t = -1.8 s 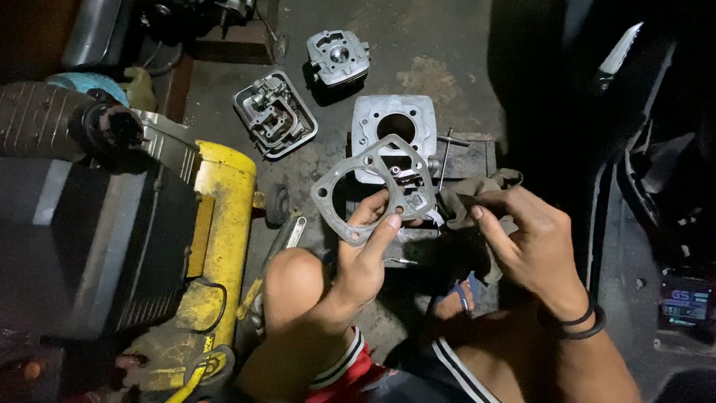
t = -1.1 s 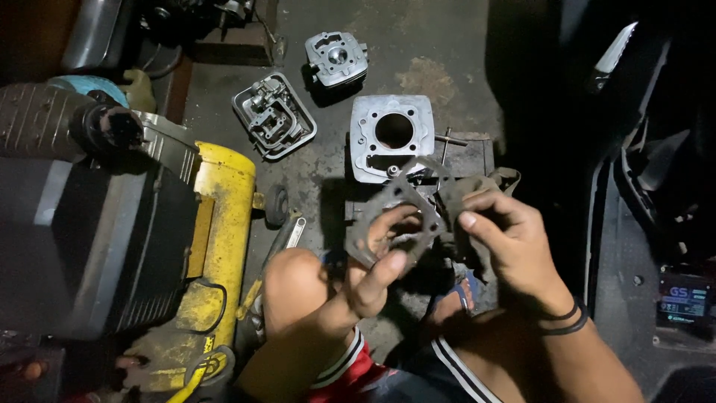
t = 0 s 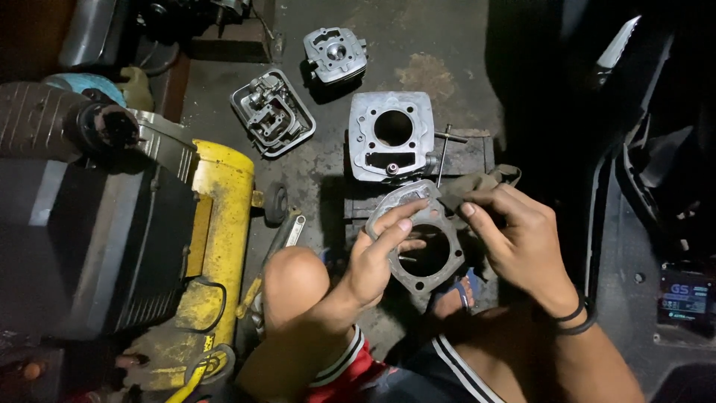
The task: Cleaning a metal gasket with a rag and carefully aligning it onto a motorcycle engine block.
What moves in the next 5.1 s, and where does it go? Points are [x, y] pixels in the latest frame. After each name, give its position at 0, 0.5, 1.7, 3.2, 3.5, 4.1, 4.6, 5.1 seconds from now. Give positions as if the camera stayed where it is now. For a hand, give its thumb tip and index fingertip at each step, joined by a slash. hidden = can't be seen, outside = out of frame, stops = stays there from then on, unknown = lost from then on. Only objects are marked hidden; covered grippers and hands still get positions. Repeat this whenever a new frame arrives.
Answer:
flat scraper blade: [468, 201] [465, 202] [460, 203] [456, 205] [457, 204] [453, 209] [456, 204] [451, 208]
right hand: [466, 204]/[458, 198] [465, 203]/[459, 200] [462, 205]/[456, 199] [460, 205]/[458, 202] [458, 207]/[457, 204] [457, 209]/[453, 205] [458, 203]/[466, 205] [452, 209]/[462, 212]

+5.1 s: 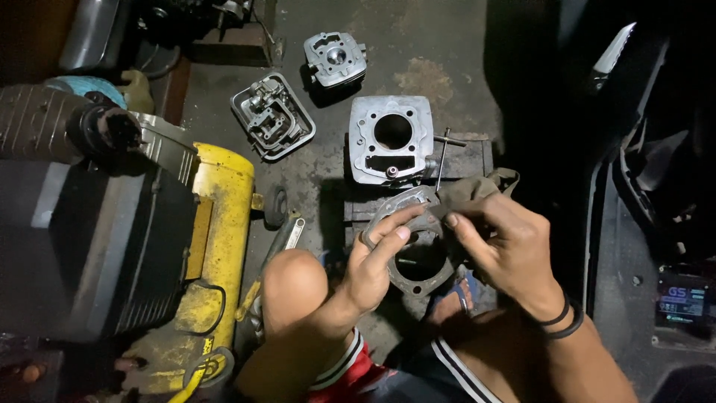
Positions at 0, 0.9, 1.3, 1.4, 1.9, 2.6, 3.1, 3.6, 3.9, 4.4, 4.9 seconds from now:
grey metal gasket: [409, 243] [410, 244] [409, 244] [409, 243] [408, 243] [414, 249] [413, 256] stops
flat scraper blade: [451, 212] [454, 210] [454, 211] [451, 213] [454, 207] [456, 219] [472, 226] [472, 228] [470, 229] stops
left hand: [410, 232]/[427, 211] [411, 232]/[428, 211] [411, 232]/[428, 210] [411, 232]/[428, 210] [410, 232]/[427, 210] [416, 238]/[435, 216] [411, 240]/[432, 220] [414, 246]/[436, 226] stops
right hand: [452, 213]/[461, 215] [457, 211]/[458, 206] [457, 211]/[456, 211] [458, 213]/[455, 213] [457, 207]/[459, 204] [460, 221]/[458, 219] [477, 226]/[474, 222] [478, 227]/[475, 225] [476, 230]/[479, 233] [469, 233]/[474, 238] [472, 234]/[472, 233]

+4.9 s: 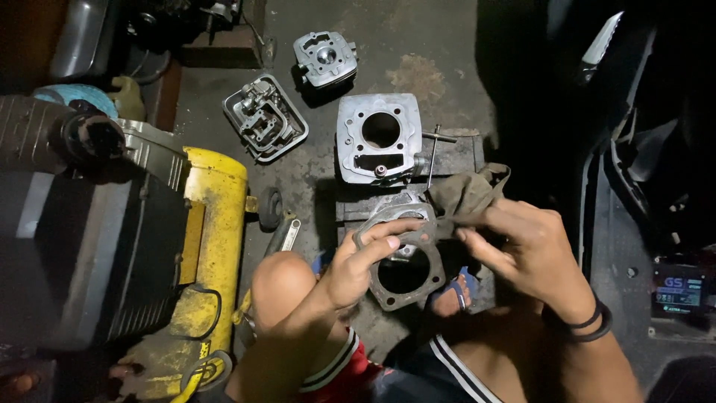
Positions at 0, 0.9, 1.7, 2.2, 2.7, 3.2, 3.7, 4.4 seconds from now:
grey metal gasket: [399, 255] [397, 256] [395, 255] [393, 253] [396, 256] [397, 255] [376, 220] [369, 216]
flat scraper blade: [456, 228] [454, 229] [449, 238] [451, 235] [455, 235] [458, 220] [444, 221] [461, 206]
left hand: [400, 246]/[424, 226] [397, 245]/[420, 226] [390, 239]/[414, 223] [388, 235]/[410, 222] [390, 237]/[413, 223] [390, 236]/[414, 223] [360, 204]/[372, 179] [355, 210]/[362, 180]
right hand: [462, 230]/[462, 229] [458, 228]/[469, 234] [454, 241]/[458, 239] [455, 239]/[461, 238] [463, 235]/[461, 234] [460, 225]/[464, 219] [450, 229]/[450, 214] [470, 213]/[481, 217]

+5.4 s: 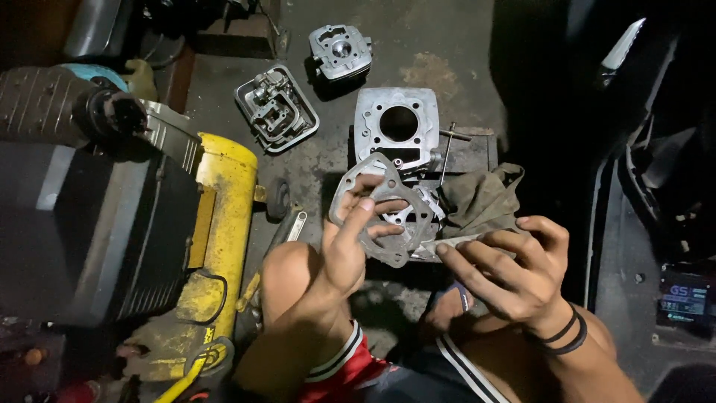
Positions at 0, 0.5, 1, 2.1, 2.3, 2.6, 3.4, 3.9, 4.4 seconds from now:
grey metal gasket: [381, 209] [411, 223] [414, 233] [417, 227] [419, 228] [423, 232] [420, 237] [417, 232] [420, 230]
flat scraper blade: [470, 240] [449, 234] [445, 235] [443, 236] [440, 239] [444, 245] [456, 243] [449, 239] [448, 244]
left hand: [369, 200]/[377, 178] [412, 221]/[432, 214] [436, 237]/[434, 232] [435, 243]/[425, 237] [433, 245]/[422, 240] [433, 246]/[424, 244] [427, 242]/[417, 240] [436, 243]/[433, 227] [437, 241]/[433, 235]
right hand: [461, 259]/[442, 255] [456, 235]/[453, 229] [447, 236]/[448, 238] [443, 242]/[441, 238] [443, 247]/[441, 245] [448, 252]/[445, 252] [469, 250]/[465, 249] [452, 243]/[455, 244] [456, 247]/[466, 249]

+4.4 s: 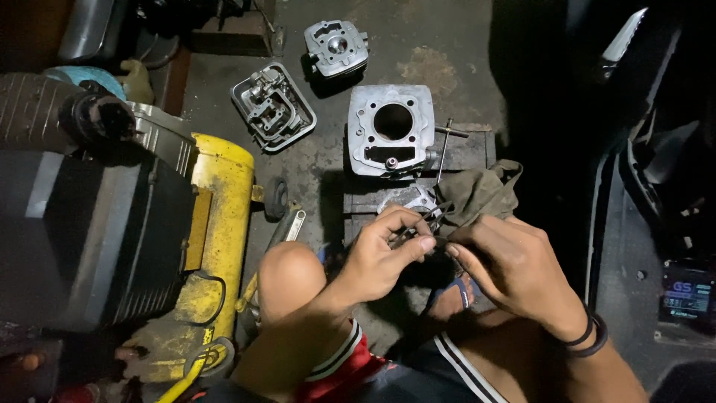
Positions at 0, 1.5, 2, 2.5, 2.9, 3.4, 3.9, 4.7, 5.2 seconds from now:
grey metal gasket: [416, 229] [404, 228] [392, 217] [387, 223] [384, 213] [372, 214] [377, 221] stops
flat scraper blade: [444, 243] [489, 235] [460, 251] [451, 277] [441, 269] [451, 260] [449, 251] stops
left hand: [433, 241]/[430, 234] [403, 228]/[408, 214] [345, 185]/[374, 191] [320, 212]/[381, 171] [353, 286]/[356, 179] [308, 237]/[353, 204] [308, 249]/[374, 181] [314, 251]/[378, 184] [315, 252]/[377, 187]
right hand: [453, 247]/[463, 249] [477, 244]/[481, 258] [456, 255]/[462, 251] [437, 266]/[438, 260] [427, 265]/[429, 258] [442, 235]/[434, 232] [444, 232]/[439, 225] [451, 227]/[447, 223] [448, 229]/[446, 224]

